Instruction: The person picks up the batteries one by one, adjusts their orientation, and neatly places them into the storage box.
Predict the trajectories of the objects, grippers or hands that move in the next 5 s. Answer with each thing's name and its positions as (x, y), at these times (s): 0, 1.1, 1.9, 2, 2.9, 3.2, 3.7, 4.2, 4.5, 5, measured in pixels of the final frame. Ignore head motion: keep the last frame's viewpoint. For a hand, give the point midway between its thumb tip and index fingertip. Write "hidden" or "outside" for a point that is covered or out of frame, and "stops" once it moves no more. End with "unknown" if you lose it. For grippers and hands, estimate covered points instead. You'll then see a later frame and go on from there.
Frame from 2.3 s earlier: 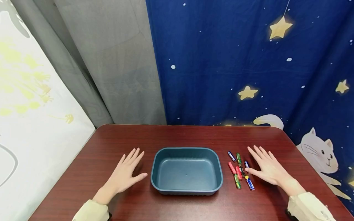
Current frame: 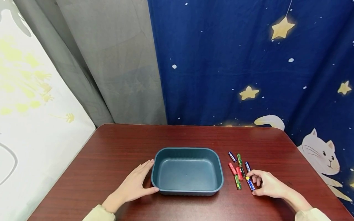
blue battery with yellow top: (251, 184) (242, 171) (212, 156) (208, 154) (176, 160) (172, 163) (167, 168) (165, 170) (163, 171) (160, 172)
right hand: (247, 186) (238, 174) (208, 158) (204, 157) (172, 162) (167, 165) (163, 171) (161, 173) (159, 174) (158, 174)

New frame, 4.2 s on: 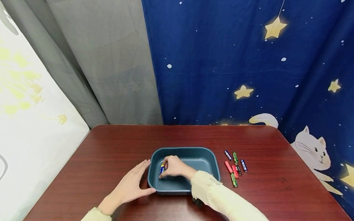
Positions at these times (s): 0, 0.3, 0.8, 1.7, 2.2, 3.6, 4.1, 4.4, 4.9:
right hand: (158, 173) (156, 175) (154, 174) (172, 163) (196, 156) (243, 167) (241, 167) (241, 167) (240, 164)

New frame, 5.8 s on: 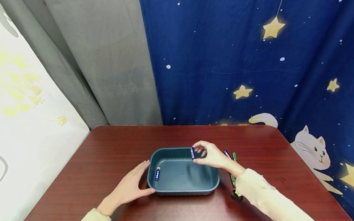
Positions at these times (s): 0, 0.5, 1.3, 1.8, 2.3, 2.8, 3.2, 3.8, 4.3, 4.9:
dark blue battery: (193, 153) (174, 164) (163, 172) stops
right hand: (190, 155) (170, 166) (159, 174) (157, 174) (168, 164) (205, 149) (231, 151) (234, 170) stops

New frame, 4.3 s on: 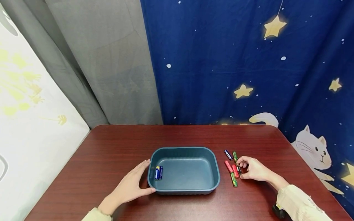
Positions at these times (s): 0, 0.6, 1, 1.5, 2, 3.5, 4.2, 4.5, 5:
black battery: (240, 170) (240, 169) (234, 159) (214, 155) (192, 157) (164, 172) stops
right hand: (236, 172) (236, 170) (230, 161) (210, 156) (188, 158) (160, 174) (162, 170) (167, 165) (185, 156)

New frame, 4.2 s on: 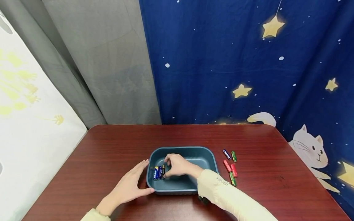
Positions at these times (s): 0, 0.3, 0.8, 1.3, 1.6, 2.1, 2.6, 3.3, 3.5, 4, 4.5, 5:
red battery: (234, 171) (234, 171) (234, 171) (234, 171) (234, 171) (234, 171) (234, 170) (235, 170) (234, 169) (224, 155) (202, 150) (188, 154)
right hand: (161, 170) (166, 165) (184, 156) (214, 151) (223, 157) (233, 171) (231, 173) (232, 173) (231, 171) (220, 157) (199, 152) (184, 155)

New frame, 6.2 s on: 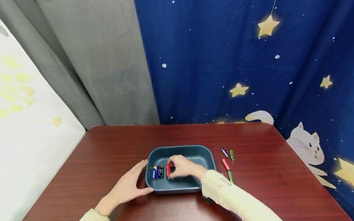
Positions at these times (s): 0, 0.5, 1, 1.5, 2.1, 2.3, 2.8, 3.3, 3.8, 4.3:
right hand: (165, 173) (162, 174) (162, 171) (169, 164) (195, 158) (206, 157) (225, 169) (228, 177) (227, 179) (228, 181)

